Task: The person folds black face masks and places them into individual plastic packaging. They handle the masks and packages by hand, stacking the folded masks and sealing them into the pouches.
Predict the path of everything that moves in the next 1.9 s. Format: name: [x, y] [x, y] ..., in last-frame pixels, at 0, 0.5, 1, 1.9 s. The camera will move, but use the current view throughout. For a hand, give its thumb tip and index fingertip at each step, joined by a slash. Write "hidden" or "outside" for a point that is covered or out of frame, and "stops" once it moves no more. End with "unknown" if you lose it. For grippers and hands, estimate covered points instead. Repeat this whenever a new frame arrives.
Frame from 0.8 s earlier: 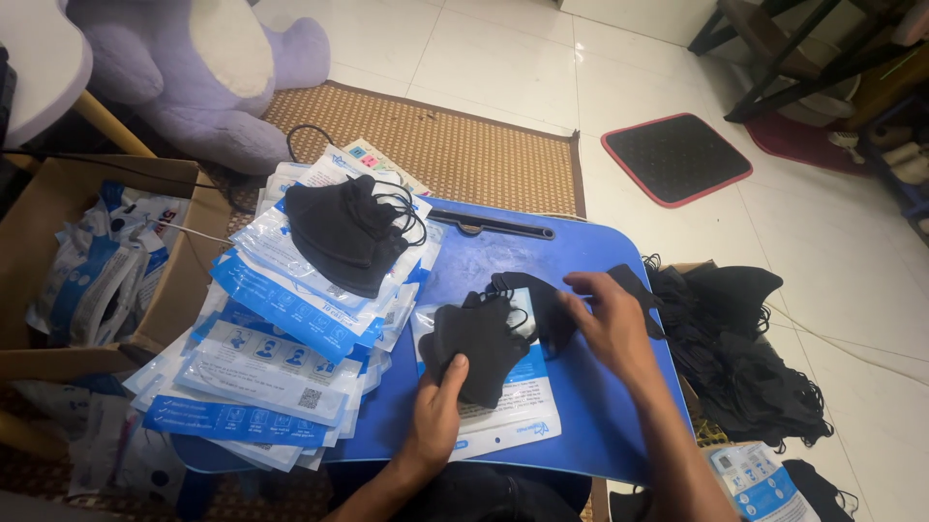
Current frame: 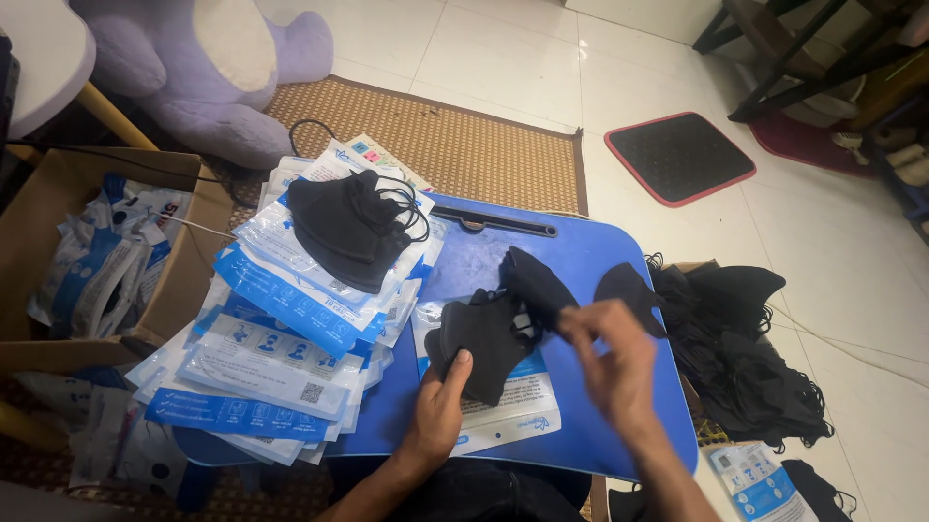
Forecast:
flat black face mask: [629, 294] [629, 294] [624, 287] [500, 335]
right hand: [563, 328]/[562, 321] [498, 388]/[504, 378] [591, 318]/[597, 291] [507, 413]/[496, 388]

